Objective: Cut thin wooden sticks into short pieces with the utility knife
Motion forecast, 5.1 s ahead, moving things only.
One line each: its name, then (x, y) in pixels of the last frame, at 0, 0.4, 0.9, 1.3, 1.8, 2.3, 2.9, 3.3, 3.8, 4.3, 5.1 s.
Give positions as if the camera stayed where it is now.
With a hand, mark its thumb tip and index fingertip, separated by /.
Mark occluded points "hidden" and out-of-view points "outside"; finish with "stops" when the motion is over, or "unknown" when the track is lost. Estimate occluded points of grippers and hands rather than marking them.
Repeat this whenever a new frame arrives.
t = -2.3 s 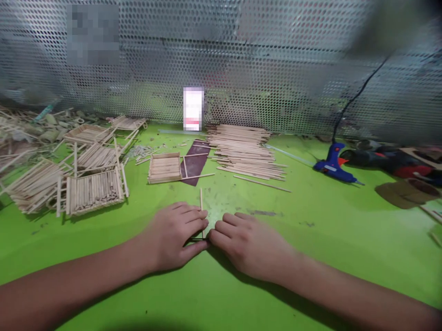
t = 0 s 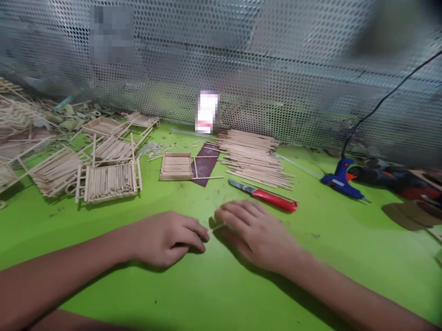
thin wooden stick: (215, 228) (203, 237) (209, 233) (210, 233) (203, 224) stops
left hand: (190, 244)/(206, 255) (181, 216)/(195, 222) (189, 239)/(204, 232) (190, 243)/(206, 230) (190, 232)/(204, 222) (185, 235)/(204, 229) (188, 230)/(203, 224) (189, 234)/(203, 224) (194, 222)/(199, 222) (187, 214)/(192, 212) (169, 192)/(176, 195)
right hand: (221, 228)/(213, 215) (224, 232)/(220, 234) (228, 236)/(230, 241) (234, 237)/(236, 245) (209, 228)/(211, 233) (209, 231)/(212, 233) (207, 227)/(210, 229) (215, 226)/(206, 224) (204, 224)/(213, 228) stops

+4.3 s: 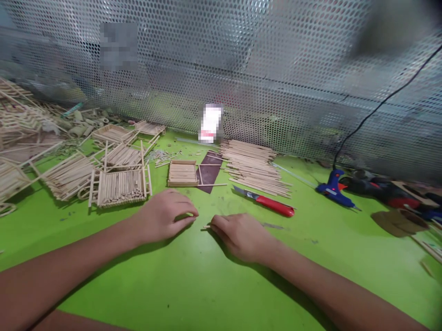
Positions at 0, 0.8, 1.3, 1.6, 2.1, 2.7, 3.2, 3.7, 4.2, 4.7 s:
left hand: (195, 220)/(199, 218) (179, 199)/(185, 201) (133, 162)/(124, 169) (131, 161)/(124, 169) (132, 160)/(127, 169) (133, 158)/(130, 169) (134, 162)/(128, 170) (137, 160)/(136, 170) (145, 153)/(144, 166) (147, 155)/(153, 163)

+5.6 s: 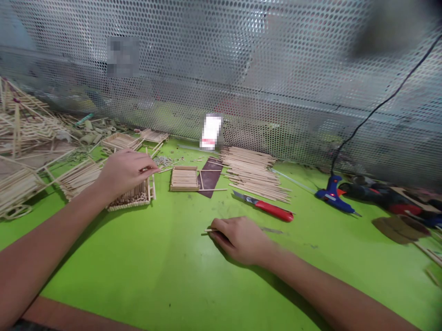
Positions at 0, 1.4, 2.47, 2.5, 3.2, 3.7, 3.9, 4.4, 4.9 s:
red utility knife: (264, 206) (264, 206) (264, 206) (264, 206) (264, 206) (264, 206) (264, 206) (264, 206) (249, 201)
thin wooden stick: (209, 231) (205, 235) (211, 222) (211, 222) (209, 221) stops
left hand: (159, 167)/(156, 171) (158, 172)/(158, 174) (160, 171)/(160, 174) (160, 171)/(161, 174) (163, 172)/(163, 173) (163, 171)/(158, 176) (163, 173)/(157, 178) stops
right hand: (211, 233)/(216, 238) (210, 235)/(207, 231) (213, 233)/(206, 229) (213, 233)/(206, 228) (212, 231)/(205, 225) (211, 231)/(204, 225) (211, 231)/(205, 225) (228, 212)/(220, 201) (251, 202)/(251, 201)

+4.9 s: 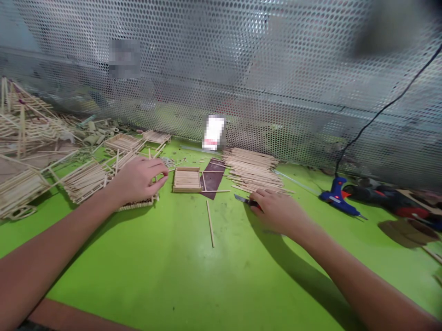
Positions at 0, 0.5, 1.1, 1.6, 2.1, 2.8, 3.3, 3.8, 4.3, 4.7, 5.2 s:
red utility knife: (251, 203) (246, 205) (239, 211) (236, 218) (230, 231) (220, 248) (218, 297) (217, 244) (212, 240) stops
left hand: (165, 176)/(166, 176) (166, 177)/(168, 177) (166, 178)/(168, 178) (166, 180)/(168, 180) (166, 180)/(168, 180) (166, 181)/(168, 182) (166, 182)/(168, 182) (180, 202)/(184, 204) (198, 237)/(192, 240) stops
right hand: (254, 204)/(253, 203) (255, 202)/(249, 204) (243, 209)/(243, 214) (240, 218)/(237, 221) (236, 228)/(232, 232) (232, 250)/(230, 255) (222, 295)/(227, 297) (222, 247)/(223, 250) (227, 244)/(223, 249) (224, 246)/(220, 250) (224, 248)/(220, 251)

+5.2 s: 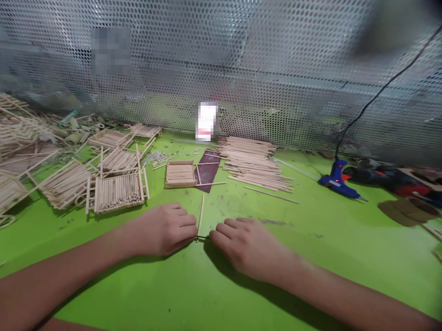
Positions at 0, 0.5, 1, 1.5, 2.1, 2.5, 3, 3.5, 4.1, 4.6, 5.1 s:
red utility knife: (207, 237) (206, 238) (208, 238) (207, 238) (205, 237) (195, 235) (216, 237) (224, 248) (220, 244) (224, 249) (226, 250)
thin wooden stick: (200, 217) (201, 216) (202, 216) (201, 215) (200, 216) (194, 216) (207, 219) (221, 225) (219, 220) (217, 225) (217, 224)
left hand: (195, 234)/(188, 239) (198, 235)/(192, 241) (199, 235)/(192, 240) (200, 235)/(192, 239) (197, 234)/(190, 242) (185, 232)/(177, 240) (206, 237)/(201, 241) (212, 243)/(208, 252) (228, 258)/(228, 236) (224, 255)/(225, 238) (225, 256)/(226, 237)
right hand: (222, 242)/(218, 245) (222, 244)/(218, 248) (221, 242)/(217, 246) (221, 242)/(219, 246) (219, 242)/(216, 248) (207, 241)/(206, 246) (232, 240)/(223, 243) (238, 250)/(232, 253) (230, 252)/(226, 252) (237, 252)/(234, 255) (242, 253)/(237, 255)

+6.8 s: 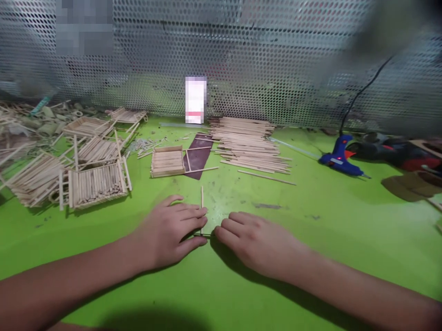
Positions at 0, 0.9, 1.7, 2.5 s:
red utility knife: (209, 235) (202, 235) (215, 215) (256, 185)
thin wooden stick: (202, 211) (195, 211) hidden (205, 266)
left hand: (207, 238)/(208, 223) (193, 225)/(191, 231) (196, 216)/(210, 205) (206, 247)/(204, 250)
right hand: (225, 239)/(221, 239) (220, 237)/(215, 242) (216, 219)/(215, 225) (250, 155)/(244, 165)

